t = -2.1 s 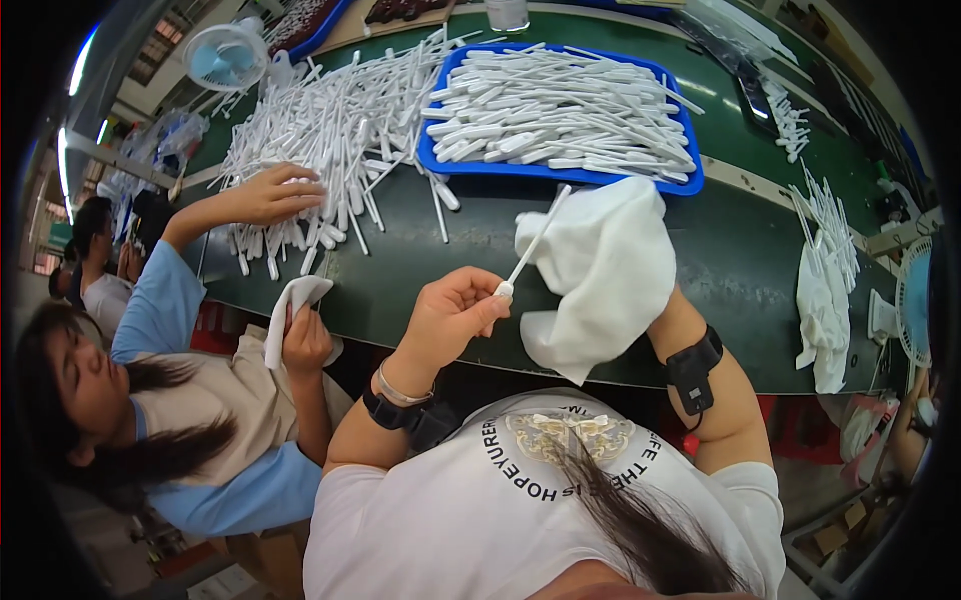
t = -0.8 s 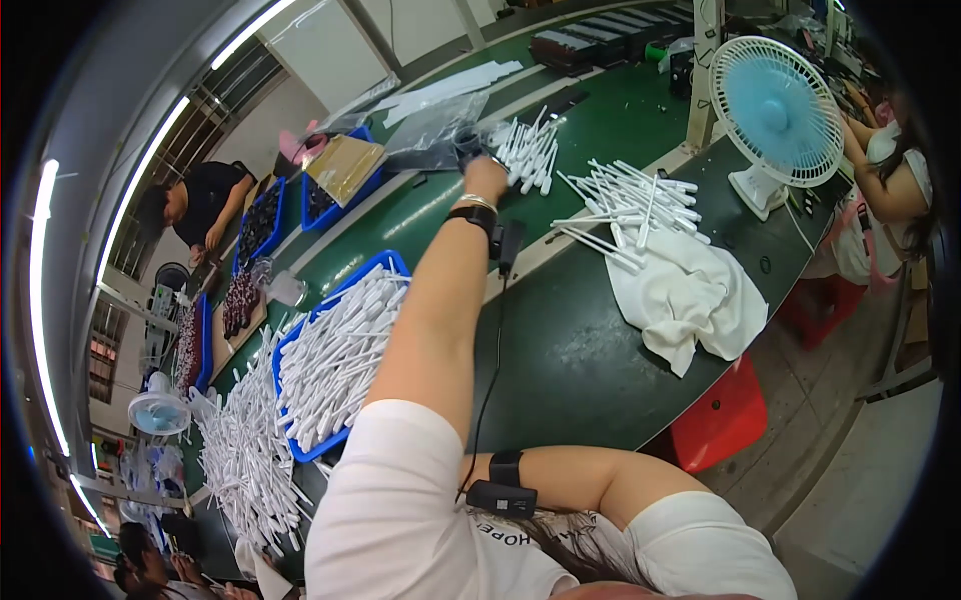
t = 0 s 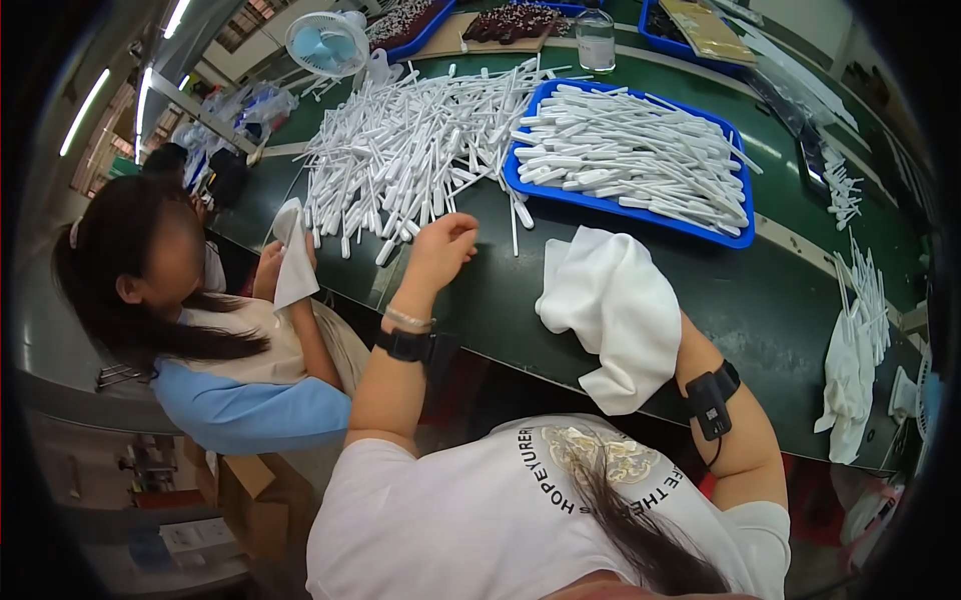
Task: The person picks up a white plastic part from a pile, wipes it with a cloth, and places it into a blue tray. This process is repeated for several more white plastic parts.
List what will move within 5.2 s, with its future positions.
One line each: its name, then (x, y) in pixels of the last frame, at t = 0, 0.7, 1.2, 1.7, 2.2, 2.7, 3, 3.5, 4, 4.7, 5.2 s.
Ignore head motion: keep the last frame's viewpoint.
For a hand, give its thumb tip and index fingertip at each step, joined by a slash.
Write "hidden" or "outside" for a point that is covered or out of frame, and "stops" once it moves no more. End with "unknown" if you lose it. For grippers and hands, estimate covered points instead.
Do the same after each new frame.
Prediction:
white wiping cloth: (619, 312) (620, 312) (617, 315) (619, 307) (642, 313) (650, 323) (659, 318) (625, 313) (626, 330) (619, 343) (622, 351)
white plastic stick part: hidden (476, 223) (530, 270) (587, 264) (594, 311) (587, 344) (593, 328) (588, 291) (598, 240) (573, 279) (551, 279)
left hand: (484, 232)/(486, 231) (481, 247)/(485, 255) (529, 303)/(542, 308) (580, 307)/(579, 309) (586, 327)/(582, 314) (584, 323)/(600, 352) (577, 328)/(585, 349) (560, 297)/(572, 316) (574, 262)/(582, 270) (574, 269)/(580, 284) (514, 246)/(531, 259)
right hand: (606, 298)/(594, 281) (601, 309)/(594, 271) (611, 290)/(601, 267) (597, 310)/(587, 282) (590, 295)/(595, 246) (604, 314)/(607, 278) (623, 288)/(625, 266) (600, 310)/(598, 276) (591, 312)/(599, 287) (592, 308)/(579, 308) (589, 345)/(583, 325)

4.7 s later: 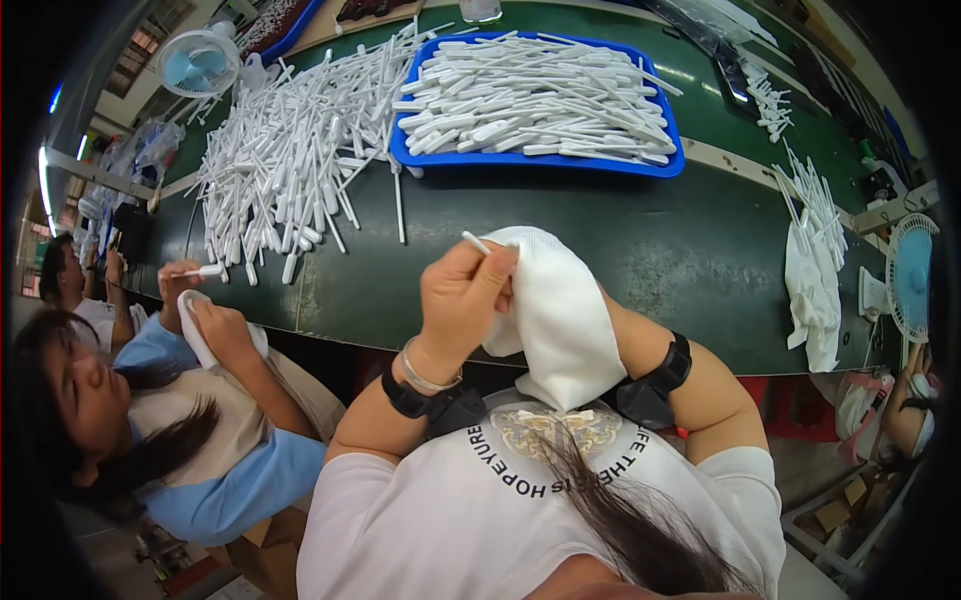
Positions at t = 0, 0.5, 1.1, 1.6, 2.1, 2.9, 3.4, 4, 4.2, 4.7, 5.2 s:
white wiping cloth: (559, 312) (564, 320) (564, 313) (563, 304) (587, 312) (558, 294) (559, 299) (560, 302) (557, 300) (572, 281) (550, 276)
white plastic stick part: (490, 253) (465, 261) (480, 260) (467, 260) (579, 268) hidden hidden hidden hidden hidden hidden
white plastic stick part: (398, 199) (398, 199) (398, 199) (398, 199) (398, 199) (398, 199) (402, 205) (420, 254) (429, 265) (450, 230) (504, 250)
left hand: (488, 242)/(500, 257) (413, 234)/(437, 243) (460, 235)/(470, 243) (422, 248)/(427, 250) (565, 283)/(575, 275) (473, 17)/(468, 20) (401, 175)/(390, 170) (393, 227)/(392, 211) (396, 222)/(409, 205) (446, 273)/(458, 272) (499, 292)/(510, 296)
right hand: (519, 282)/(505, 283) (525, 322)/(514, 301) (520, 306)/(508, 291) (542, 269)/(520, 253) (548, 265)/(535, 256) (536, 244)/(520, 260) (538, 244)/(521, 252) (538, 258)/(522, 253) (536, 258)/(521, 249) (565, 216)/(532, 227) (529, 258)/(502, 244)

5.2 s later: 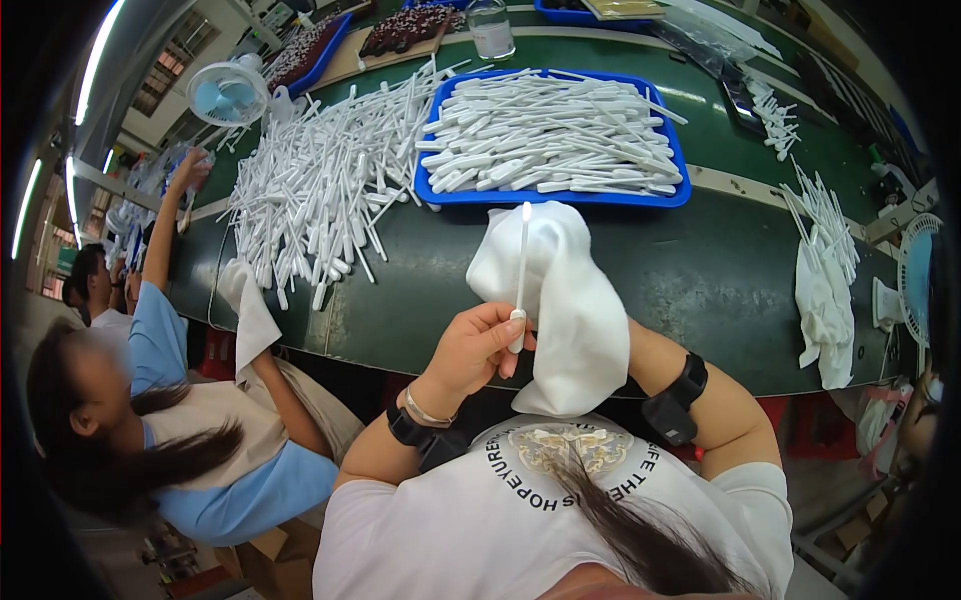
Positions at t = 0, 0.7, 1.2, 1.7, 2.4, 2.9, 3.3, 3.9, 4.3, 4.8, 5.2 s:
white wiping cloth: (565, 306) (590, 297) (600, 296) (592, 304) (574, 323) (567, 348) (562, 339) (560, 334) (561, 347) (584, 318) (576, 338)
white plastic stick part: (521, 282) (536, 313) (529, 314) (519, 330) (558, 225) (475, 270) (515, 264) (478, 273) (490, 291) (594, 376) hidden
left hand: (516, 322)/(527, 325) (523, 339)/(523, 326) (511, 333)/(504, 327) (471, 341)/(481, 357) (518, 322)/(525, 308) (437, 245)/(451, 247) (508, 264)/(516, 270) (455, 255)/(465, 260) (464, 276)/(473, 275) (580, 364)/(603, 357) (572, 255)/(588, 242)
right hand: (544, 289)/(519, 276) (556, 263)/(559, 247) (560, 281)/(565, 260) (562, 301)/(557, 255) (540, 310)/(530, 288) (541, 345)/(532, 323) (527, 322)/(518, 304) (531, 325)/(516, 310) (542, 323)/(524, 304) (560, 297)/(532, 292) (549, 300)/(533, 302)

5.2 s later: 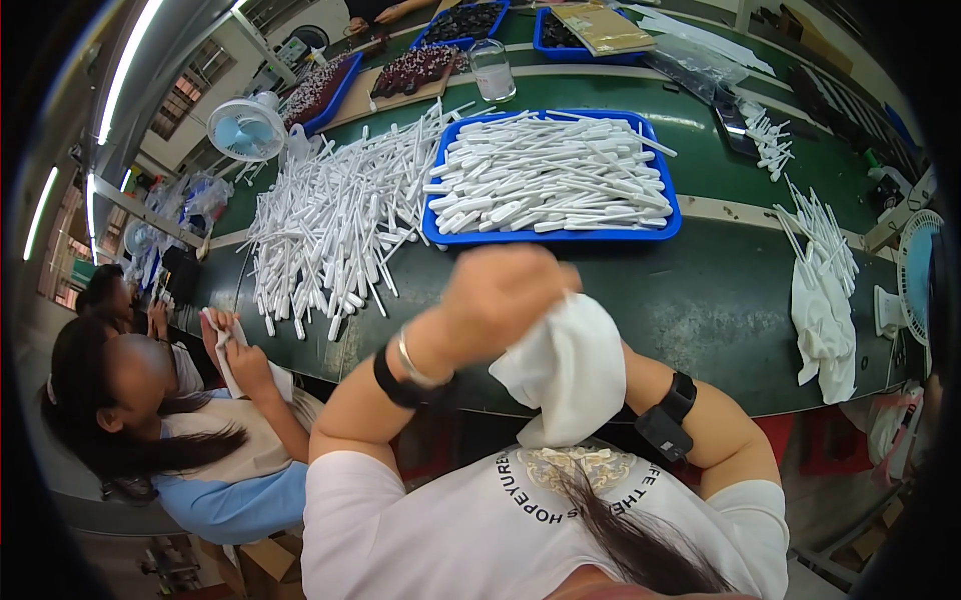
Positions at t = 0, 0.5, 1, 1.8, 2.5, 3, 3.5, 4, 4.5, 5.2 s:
white wiping cloth: (569, 369) (562, 367) (561, 363) (564, 349) (569, 372) (564, 375) (563, 374) (563, 368) (572, 367) (584, 380)
white plastic stick part: hidden hidden hidden (496, 278) (481, 289) (488, 277) (491, 281) (487, 287) (483, 293) (493, 300)
left hand: (556, 293)/(570, 281) (509, 138)/(512, 128) (481, 125)/(485, 125) (503, 290)/(511, 288) (485, 296)/(495, 289) (497, 291)/(503, 285) (497, 293)/(505, 286) unknown
right hand: (544, 334)/(529, 337) (539, 360)/(528, 353) (542, 353)/(530, 350) (546, 329)/(536, 318) (550, 342)/(534, 337) (546, 355)/(541, 333) (552, 354)/(546, 331) (553, 349)/(547, 323) (564, 325)/(552, 304) (575, 313)/(569, 311)

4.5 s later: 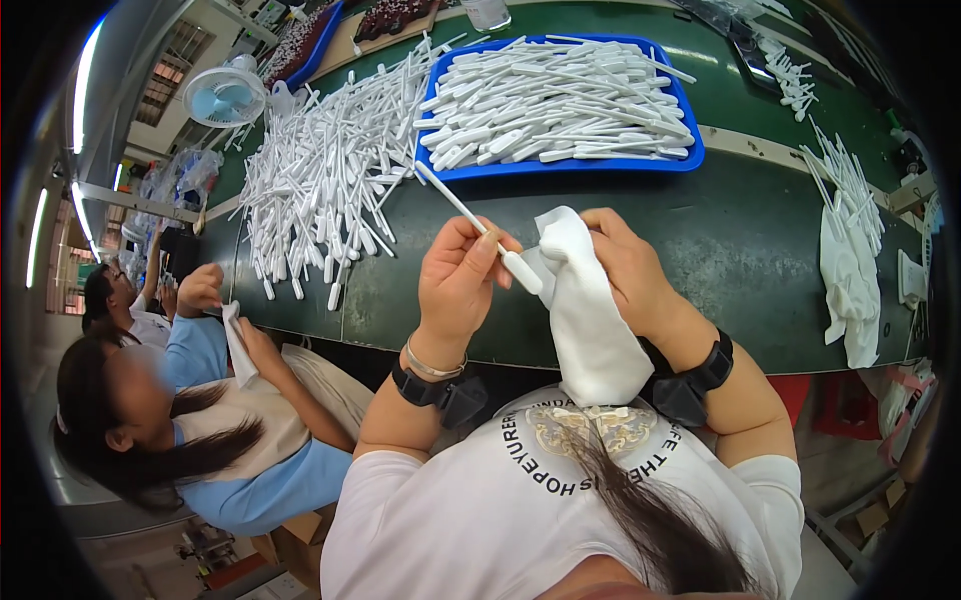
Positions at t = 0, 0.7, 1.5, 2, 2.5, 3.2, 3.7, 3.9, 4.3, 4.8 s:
white wiping cloth: (589, 312) (602, 328) (586, 349) (584, 350) (585, 349) (585, 350) (585, 350) (584, 350) (586, 349) (576, 336)
white plastic stick part: (483, 231) (496, 238) (511, 237) (512, 238) (514, 238) (516, 239) (519, 239) (519, 238) stops
left hand: (483, 237)/(491, 230) (499, 248)/(510, 241) (515, 252)/(525, 246) (518, 255)/(527, 250) unknown
right hand: (578, 264)/(564, 240) (591, 250)/(584, 248) (555, 289)/(546, 289) (556, 291)/(547, 293) (555, 294)/(545, 293) (556, 296)/(548, 296) (556, 296)/(548, 297) (557, 296)/(549, 296) (557, 297)/(550, 296) (563, 278)/(568, 269)

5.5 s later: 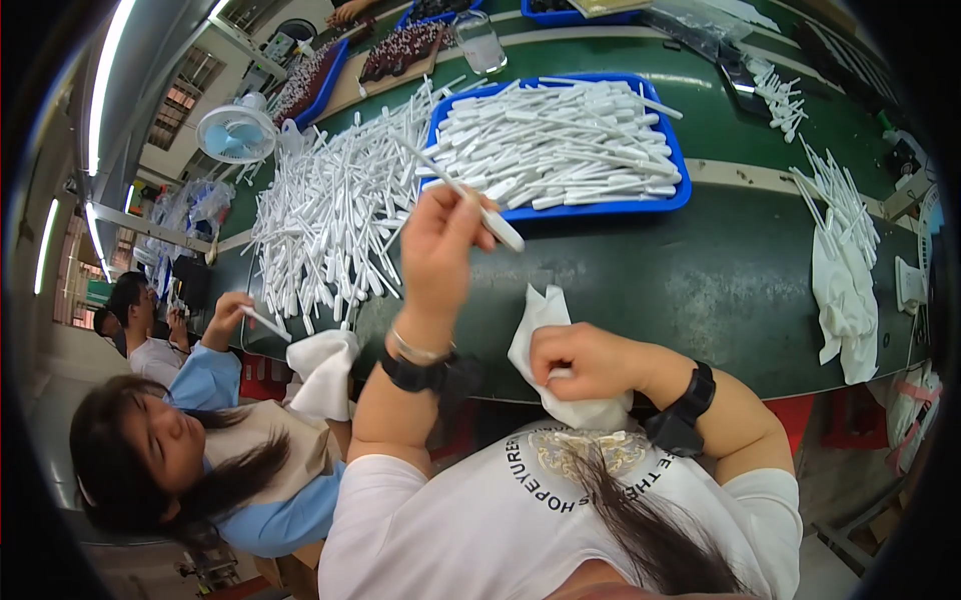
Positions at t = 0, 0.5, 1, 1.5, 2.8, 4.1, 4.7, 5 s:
white wiping cloth: (565, 367) (570, 354) (573, 360) (582, 315) (570, 324) (559, 342) (562, 351) (581, 332)
white plastic stick part: (463, 193) (503, 84) (469, 85) hidden hidden hidden hidden hidden
white plastic stick part: hidden hidden hidden hidden (528, 279) (561, 266) (580, 271) (541, 332)
left hand: (473, 198)/(480, 194) (482, 91)/(486, 92) (604, 202)/(619, 167) (371, 277)/(364, 280) (524, 311)/(543, 321) (552, 333)/(562, 320) (539, 330)/(557, 330) (532, 356)/(544, 366)
right hand: (557, 385)/(557, 378) (574, 343)/(587, 327) (581, 338)/(563, 330) (598, 252)/(578, 242) (581, 268)/(563, 248) (551, 316)/(545, 302) (547, 324)/(537, 313) (589, 274)/(576, 258)

